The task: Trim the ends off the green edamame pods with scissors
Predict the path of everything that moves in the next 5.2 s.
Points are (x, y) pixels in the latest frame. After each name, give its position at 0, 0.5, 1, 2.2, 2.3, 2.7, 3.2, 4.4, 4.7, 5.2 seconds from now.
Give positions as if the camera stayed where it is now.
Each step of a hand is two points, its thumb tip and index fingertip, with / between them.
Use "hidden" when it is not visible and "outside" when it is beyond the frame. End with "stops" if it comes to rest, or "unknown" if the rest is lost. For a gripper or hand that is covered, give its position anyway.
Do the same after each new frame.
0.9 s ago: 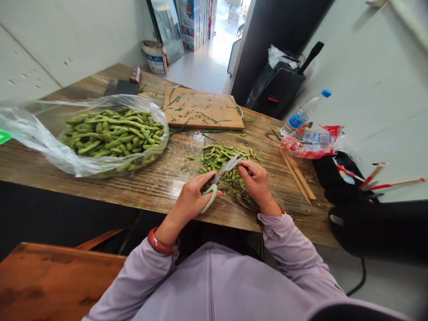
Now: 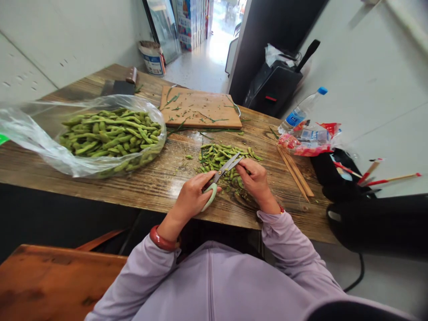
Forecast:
green edamame pods: (239, 163) (236, 164) (245, 159) (241, 163) (241, 163) (241, 162) (240, 164) (235, 123) (116, 100) hidden
left hand: (219, 188)/(218, 174) (216, 184)/(214, 169) (218, 187)/(217, 171) (220, 189)/(219, 174) (220, 188)/(219, 174) (220, 188)/(219, 174) (220, 188)/(219, 174) (212, 183)/(212, 169) stops
right hand: (236, 166)/(231, 167) (233, 166)/(231, 167) (244, 160)/(246, 159) (236, 165)/(237, 164) (236, 165)/(236, 165) (236, 163)/(238, 163) (232, 167)/(235, 166) (232, 100)/(237, 111) (109, 71)/(109, 82) (244, 98)/(239, 98)

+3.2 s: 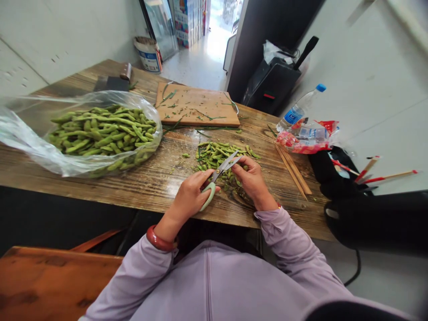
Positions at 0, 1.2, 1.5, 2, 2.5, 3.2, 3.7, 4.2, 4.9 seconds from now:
scissors with pale green handles: (215, 176) (210, 169) (207, 178) (208, 172) (203, 169) (208, 171) (211, 175) stops
green edamame pods: (237, 162) (231, 120) (106, 95) hidden hidden hidden hidden hidden hidden
green edamame pod: hidden hidden hidden hidden (223, 149) (242, 152) (240, 154) (239, 155) (234, 161)
left hand: (217, 187)/(216, 173) (209, 182)/(209, 168) (207, 183)/(208, 168) (207, 181)/(206, 166) (206, 177)/(202, 164) (210, 182)/(207, 168) (212, 185)/(211, 170) (215, 187)/(214, 172) (215, 187)/(214, 172)
right hand: (229, 165)/(232, 164) (227, 96)/(233, 107) (97, 64)/(97, 76) (241, 94)/(236, 95) (223, 153)/(220, 149) (243, 156)/(235, 154) (242, 154)/(240, 153) (239, 156)/(236, 156) (234, 161)/(232, 160)

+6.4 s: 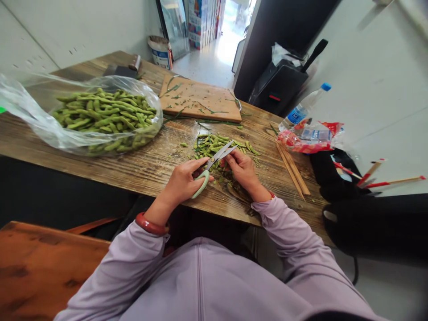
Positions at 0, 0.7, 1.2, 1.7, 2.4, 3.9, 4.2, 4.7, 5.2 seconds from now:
green edamame pod: (227, 156) (229, 151) (237, 146) (232, 151) (231, 152) hidden hidden hidden hidden
green edamame pod: hidden hidden hidden hidden hidden hidden (225, 167) (236, 150) (234, 153)
right hand: (225, 155)/(222, 160) (227, 153)/(226, 153) (239, 148)/(240, 147) (230, 153)/(228, 153) (228, 155)/(226, 154) unknown

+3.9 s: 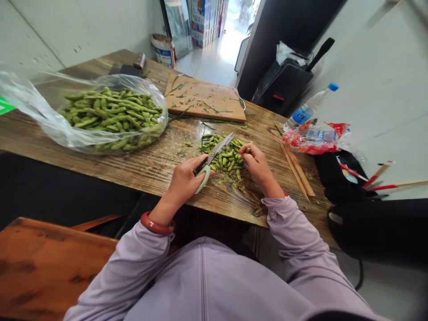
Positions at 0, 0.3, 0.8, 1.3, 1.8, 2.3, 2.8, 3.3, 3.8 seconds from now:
green edamame pod: hidden (230, 167) (242, 150) (240, 153) (239, 154) (238, 153) (241, 151) (243, 149) (243, 148)

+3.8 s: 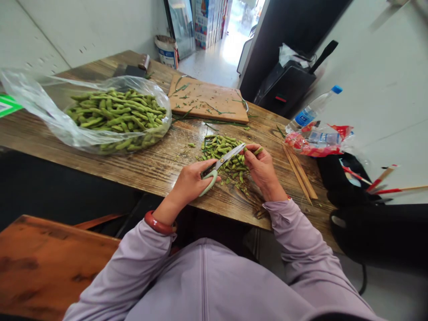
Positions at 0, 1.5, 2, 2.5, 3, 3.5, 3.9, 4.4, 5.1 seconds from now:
green edamame pod: hidden hidden hidden hidden (248, 159) (254, 150) (250, 151) (250, 150) (247, 153)
right hand: (244, 152)/(246, 149) (234, 157)/(237, 156) (256, 143)/(257, 151) (245, 160)/(241, 155) (247, 162)/(245, 159) (250, 152)/(251, 156) (247, 154)/(243, 151) (251, 149)/(248, 154) (244, 154)/(246, 155)

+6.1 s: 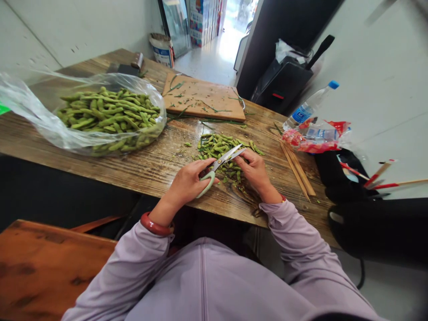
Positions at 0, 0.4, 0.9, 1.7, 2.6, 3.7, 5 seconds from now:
scissors with pale green handles: (215, 167) (215, 167) (216, 166) (214, 165) (214, 167) (215, 166) (209, 159)
green edamame pod: (238, 155) (236, 156) (234, 157) (245, 149) (239, 154) (238, 153) hidden
left hand: (217, 179)/(216, 161) (216, 178)/(216, 162) (215, 176)/(216, 164) (216, 178)/(215, 160) (215, 177)/(215, 163) (215, 177)/(215, 163) (206, 169)/(206, 155)
right hand: (233, 156)/(230, 161) (230, 157)/(228, 163) (228, 158)/(228, 165) (245, 148)/(245, 147) (234, 154)/(234, 155) (232, 154)/(232, 156) (245, 155)/(243, 156)

